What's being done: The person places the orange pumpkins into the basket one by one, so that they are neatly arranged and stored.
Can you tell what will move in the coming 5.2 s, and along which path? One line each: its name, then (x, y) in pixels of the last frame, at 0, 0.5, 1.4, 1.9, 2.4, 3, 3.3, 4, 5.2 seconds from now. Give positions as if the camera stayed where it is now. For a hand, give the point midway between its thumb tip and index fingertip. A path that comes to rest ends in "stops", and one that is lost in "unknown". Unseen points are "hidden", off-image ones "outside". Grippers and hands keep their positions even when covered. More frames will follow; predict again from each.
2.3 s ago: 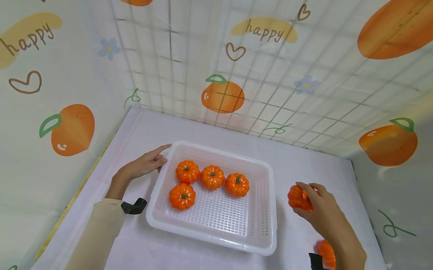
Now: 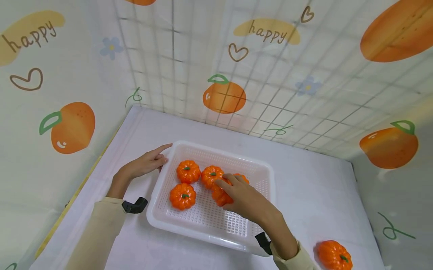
small orange pumpkin: (224, 193) (214, 198) (207, 202) stops
right hand: (232, 193) (222, 199) (217, 203) (217, 202) (217, 203) (227, 197) (243, 193) (289, 197) (326, 234)

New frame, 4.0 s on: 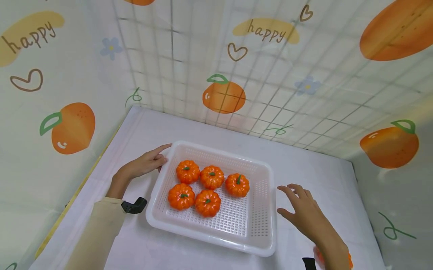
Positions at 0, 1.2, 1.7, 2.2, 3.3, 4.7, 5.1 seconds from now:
small orange pumpkin: (335, 257) (335, 257) (331, 254) (331, 250) (320, 217) (248, 189) (235, 197)
right hand: (288, 197) (326, 234) (334, 244) (334, 242) (323, 209) (254, 189) (244, 197)

